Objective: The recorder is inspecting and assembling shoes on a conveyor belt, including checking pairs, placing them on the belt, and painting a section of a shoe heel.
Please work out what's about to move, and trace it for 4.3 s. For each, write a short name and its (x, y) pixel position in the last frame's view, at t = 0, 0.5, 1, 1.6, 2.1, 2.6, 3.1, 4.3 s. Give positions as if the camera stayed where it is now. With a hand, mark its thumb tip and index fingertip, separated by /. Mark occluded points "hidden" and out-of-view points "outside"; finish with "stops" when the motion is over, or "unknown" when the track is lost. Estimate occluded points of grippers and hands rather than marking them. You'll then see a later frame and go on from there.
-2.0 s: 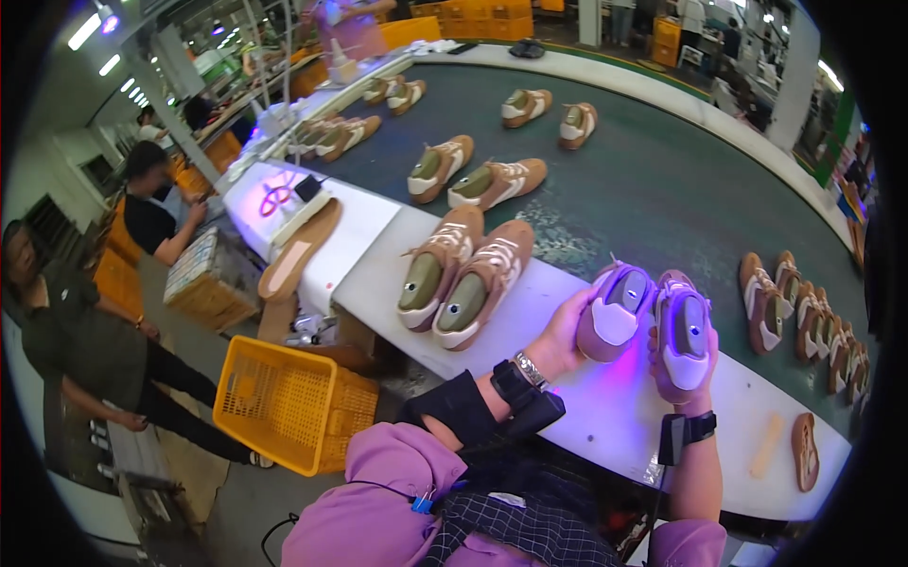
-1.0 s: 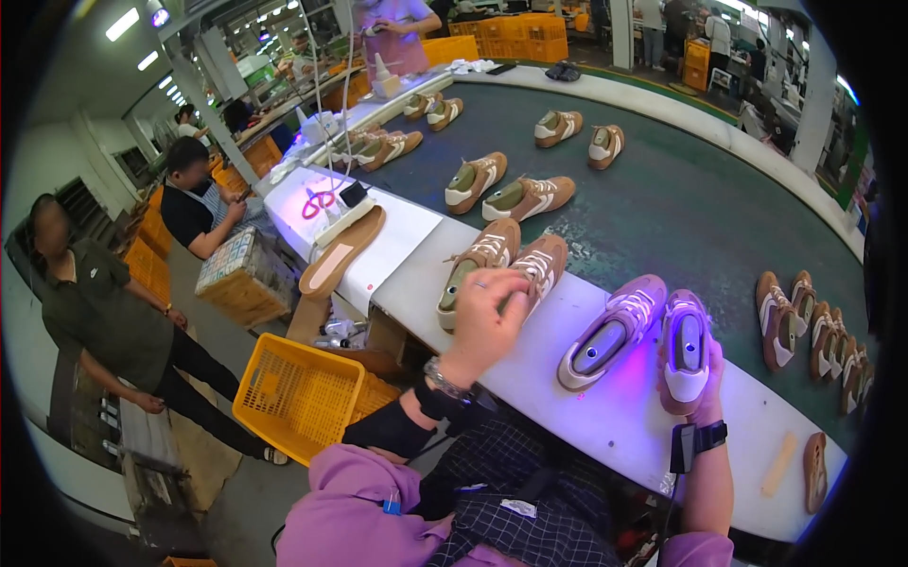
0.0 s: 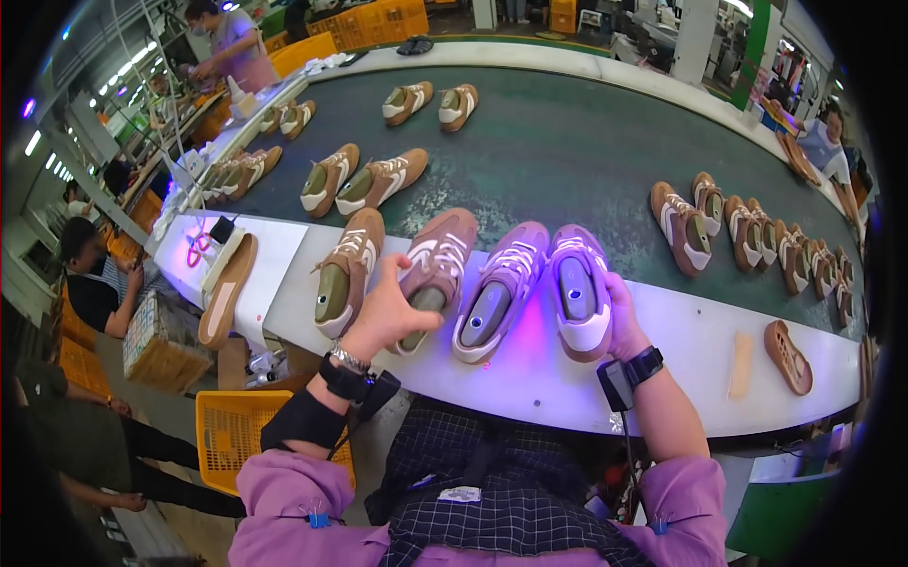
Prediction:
brown sneaker with white laces: (502, 291) (441, 287) (404, 290) stops
brown sneaker with white laces: (580, 292) (494, 284) (600, 263) (629, 268) (646, 264) (656, 265) (658, 267) (664, 276)
brown sneaker with white laces: (434, 276) (355, 273) (509, 221) (578, 237) (539, 233) (536, 232) (537, 233) (546, 248)
left hand: (435, 319)/(405, 268) (333, 328)/(342, 260) (505, 315)/(466, 215) (543, 246)/(572, 245) (515, 222)/(528, 215) (517, 228)/(525, 223) (520, 229)/(526, 224) (527, 233)/(540, 225)
right hand: (599, 267)/(568, 267) (515, 261)/(487, 257) (620, 267)/(581, 252) (649, 274)/(612, 258) (666, 261)/(649, 245) (672, 263)/(654, 252) (675, 265)/(656, 255) (688, 268)/(667, 249)

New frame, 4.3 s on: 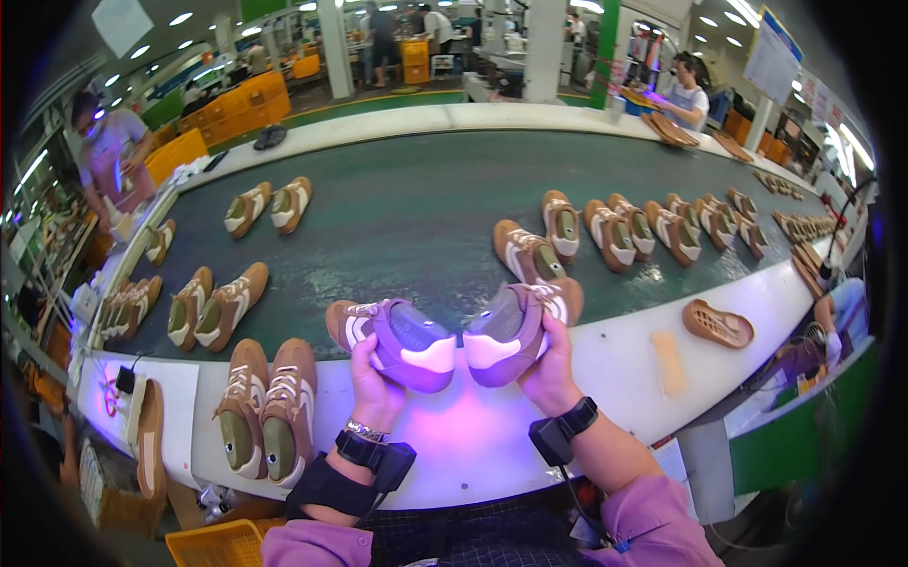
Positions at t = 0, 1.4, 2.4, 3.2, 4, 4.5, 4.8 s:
brown sneaker with white laces: (521, 329) (678, 346) (705, 351) stops
brown sneaker with white laces: (393, 340) (331, 364) (344, 376) (360, 394) stops
brown sneaker with white laces: (526, 252) (526, 252) (523, 261) (495, 329) (490, 341) (475, 346) (484, 358)
brown sneaker with white laces: (560, 224) (560, 224) (560, 224) (560, 224) (563, 223) (597, 283) (556, 327)
left hand: (370, 331)/(386, 315) (300, 371)/(348, 363) (316, 398)/(347, 384) (458, 318)/(489, 313) (466, 334)/(493, 327) (430, 341)/(476, 332) (447, 356)/(483, 338)
right hand: (547, 309)/(521, 295) (699, 342)/(673, 329) (526, 275)/(543, 266) (543, 374)/(525, 349) (556, 226)/(559, 231) (619, 331)/(584, 278) (559, 391)/(575, 304)

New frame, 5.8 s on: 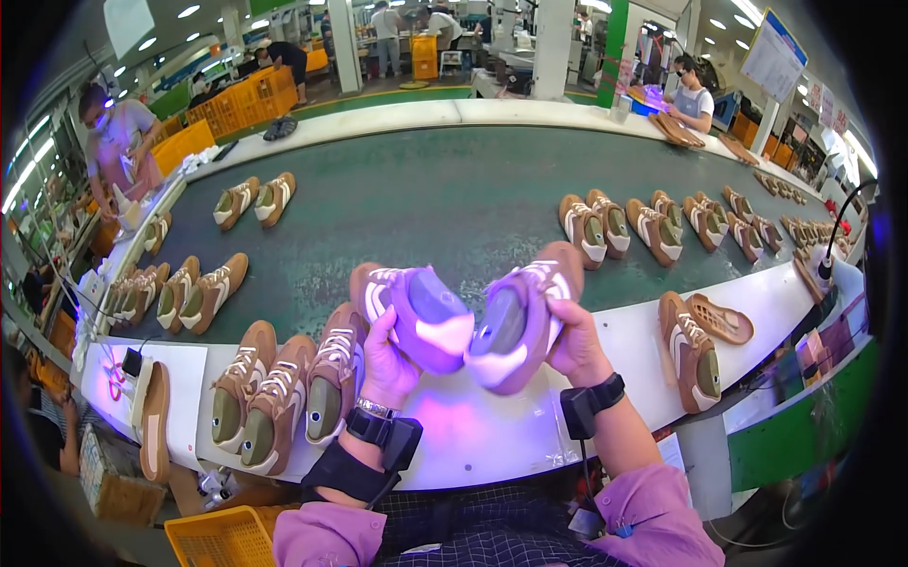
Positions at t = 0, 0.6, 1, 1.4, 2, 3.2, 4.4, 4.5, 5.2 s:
brown sneaker with white laces: (411, 313) (414, 300) (416, 298) (414, 298) (408, 304) (417, 266) (411, 259) (409, 259) (394, 273)
brown sneaker with white laces: (522, 318) (557, 300) (557, 299) (554, 299) (561, 302) (476, 257) (443, 179) stops
brown sneaker with white laces: (582, 230) (582, 230) (582, 230) (582, 230) (582, 230) (582, 230) (564, 223) (561, 224) (483, 319)
left hand: (389, 304)/(413, 288) (405, 301)/(418, 290) (407, 298)/(421, 288) (407, 298)/(422, 289) (410, 306)/(419, 295) (415, 297)/(403, 289) (415, 303)/(397, 281) (418, 302)/(402, 280) (459, 323)/(476, 308)
right hand: (552, 298)/(526, 283) (582, 297)/(558, 287) (582, 296)/(556, 288) (580, 298)/(554, 289) (580, 303)/(560, 287) (506, 240)/(476, 248) (566, 238)/(580, 220) (570, 238)/(587, 222) (514, 377)/(506, 344)

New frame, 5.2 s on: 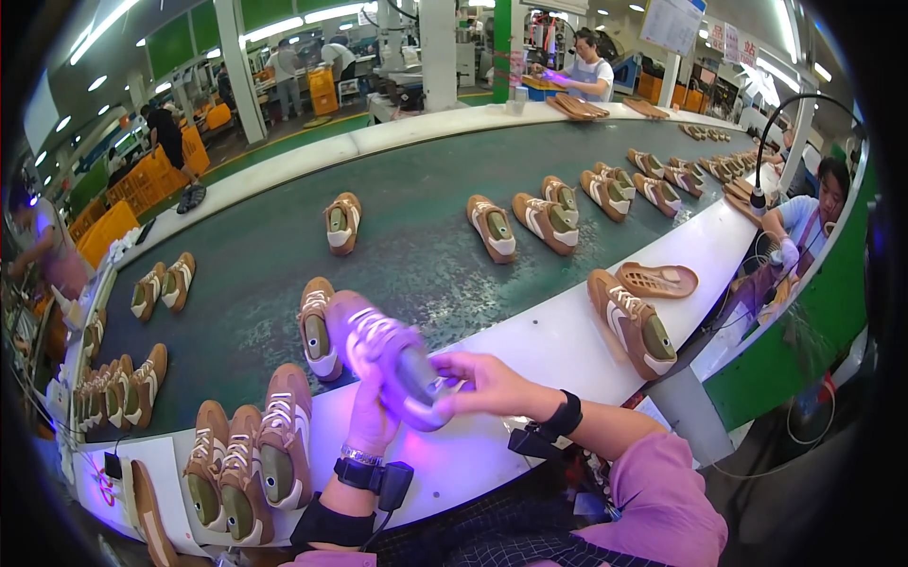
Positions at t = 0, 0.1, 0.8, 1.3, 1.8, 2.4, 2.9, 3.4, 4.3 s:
brown sneaker with white laces: (630, 322) (630, 322) (630, 322) (594, 344) (479, 356) (456, 346) (464, 346) (499, 302) hidden
brown sneaker with white laces: (389, 360) (374, 357) (370, 357) (383, 379) (392, 384) (387, 377) (403, 376) (369, 343) (371, 336)
left hand: (376, 365)/(393, 344) (351, 368)/(386, 345) (344, 359)/(387, 346) (363, 396)/(412, 362) (367, 406)/(410, 367) (367, 405)/(397, 371) (377, 392)/(409, 365) (347, 348)/(363, 327) (355, 341)/(368, 325)
right hand: (441, 404)/(427, 373) (456, 419)/(440, 372) (634, 307)/(650, 292) (596, 350)/(589, 330) (516, 379)/(473, 339) (490, 359)/(446, 346) (496, 350)/(456, 345) (520, 293)/(500, 279) unknown

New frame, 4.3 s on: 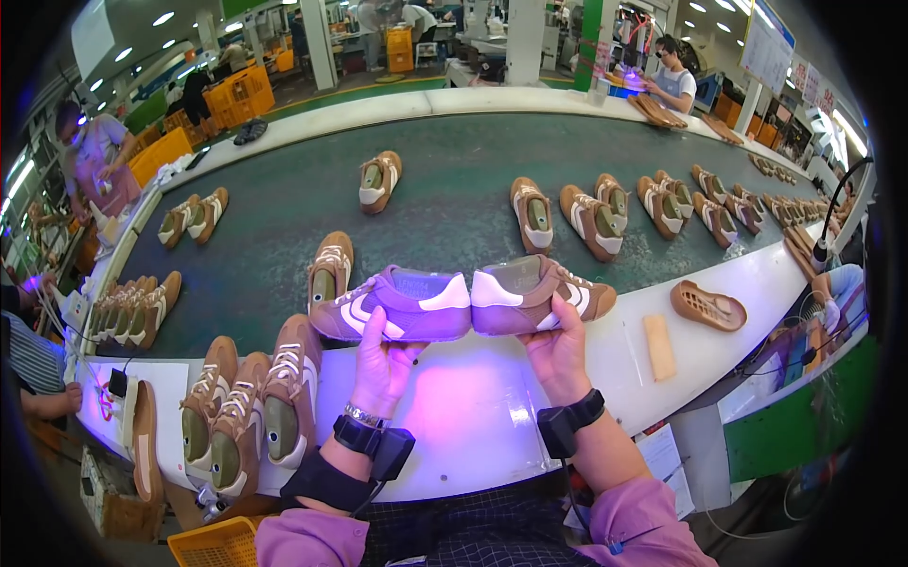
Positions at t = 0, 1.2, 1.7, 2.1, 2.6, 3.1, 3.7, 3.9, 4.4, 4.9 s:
brown sneaker with white laces: hidden (544, 296) (546, 299) (550, 300) (550, 302) (514, 336) (518, 340) (511, 386) (547, 435) (549, 430)
brown sneaker with white laces: (394, 306) (396, 308) (398, 310) (385, 311) (392, 311) (445, 346) (385, 364) stops
left hand: (377, 308)/(395, 293) (379, 310)/(398, 295) (383, 313)/(403, 297) (380, 314)/(392, 300) (384, 313)/(396, 298) (421, 326)/(462, 314) (389, 456)/(323, 388) (528, 483)/(504, 374) (562, 501)/(594, 454) (569, 499)/(594, 457)

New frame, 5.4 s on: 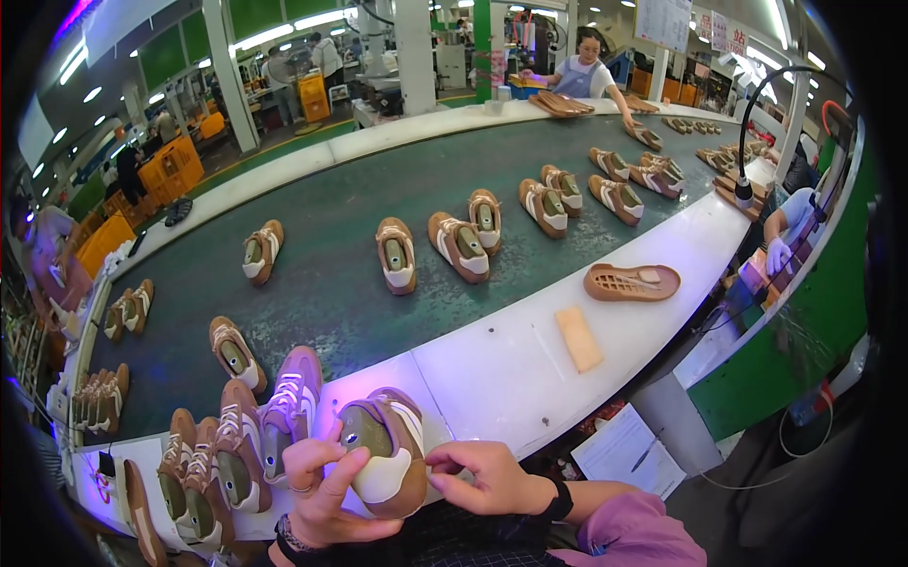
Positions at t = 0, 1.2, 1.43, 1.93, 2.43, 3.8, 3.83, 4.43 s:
brown sneaker with white laces: (383, 451) (383, 429) (386, 421) (394, 413) (396, 380) (390, 383) (390, 384) (396, 411)
left hand: (397, 507)/(368, 459) (387, 481)/(362, 411) (393, 473)/(358, 393) (409, 459)/(362, 369) (425, 412)/(361, 326) (422, 414)/(385, 347) (422, 415)/(386, 348) (425, 442)/(396, 376)
right hand: (435, 482)/(426, 464) (417, 481)/(378, 407) (417, 468)/(382, 388) (421, 451)/(397, 374) (436, 407)/(408, 339) (581, 335)/(585, 322) (580, 335)/(583, 322) (510, 323)/(489, 312)

